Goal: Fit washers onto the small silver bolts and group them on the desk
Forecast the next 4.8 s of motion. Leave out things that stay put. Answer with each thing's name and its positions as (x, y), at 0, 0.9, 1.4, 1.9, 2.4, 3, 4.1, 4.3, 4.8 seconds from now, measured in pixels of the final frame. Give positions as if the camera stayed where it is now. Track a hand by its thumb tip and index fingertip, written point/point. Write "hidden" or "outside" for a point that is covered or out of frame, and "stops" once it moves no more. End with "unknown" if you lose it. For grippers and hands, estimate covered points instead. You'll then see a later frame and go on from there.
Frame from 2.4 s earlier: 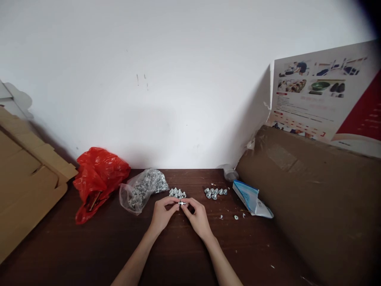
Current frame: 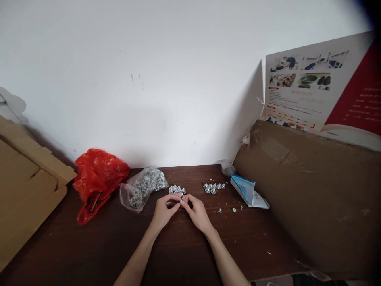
small silver bolt with washer: (181, 201) (180, 201) (184, 210) (188, 205) (187, 201) (186, 198) hidden hidden hidden
left hand: (181, 203)/(181, 201) (179, 203)/(180, 200) (176, 220)/(179, 208) (183, 232)/(179, 212) (187, 225)/(181, 207) (172, 201)/(175, 186) (182, 205)/(185, 197) (180, 201)/(183, 195) (179, 201)/(182, 194)
right hand: (183, 201)/(182, 203) (183, 199)/(180, 202) (189, 209)/(188, 208) (192, 204)/(188, 203) (190, 203)/(186, 198) (191, 198)/(188, 197) (183, 198)/(184, 197) stops

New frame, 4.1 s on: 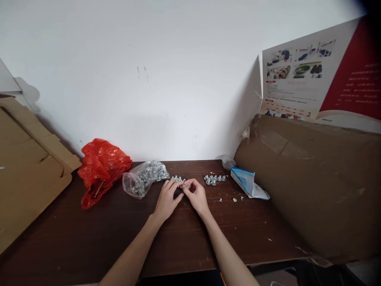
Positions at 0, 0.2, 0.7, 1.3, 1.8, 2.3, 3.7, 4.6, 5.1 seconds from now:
left hand: (182, 192)/(185, 184) (180, 189)/(184, 183) (179, 188)/(182, 181) (180, 187)/(182, 185) (180, 189)/(184, 184) (179, 190)/(180, 189) (177, 191)/(182, 188) (177, 190)/(181, 187) (176, 189)/(178, 186)
right hand: (183, 185)/(184, 185) (182, 186)/(184, 183) (183, 185)/(185, 183) (183, 184)/(183, 181) (182, 186)/(183, 184) (180, 188)/(182, 186) (180, 188)/(181, 190) (203, 199)/(194, 197) unknown

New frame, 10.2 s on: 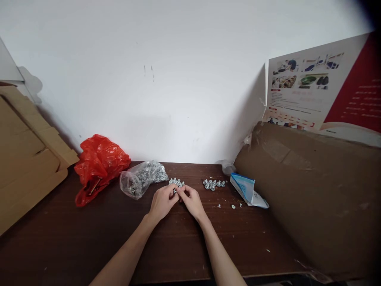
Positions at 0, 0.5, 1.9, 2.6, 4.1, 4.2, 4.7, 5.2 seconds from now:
right hand: (178, 189)/(179, 196) (178, 189)/(179, 191) (178, 191)/(180, 191) (178, 188)/(179, 189) (181, 185)/(182, 191) (180, 187)/(181, 192) (178, 191)/(182, 190) (180, 193)/(186, 189)

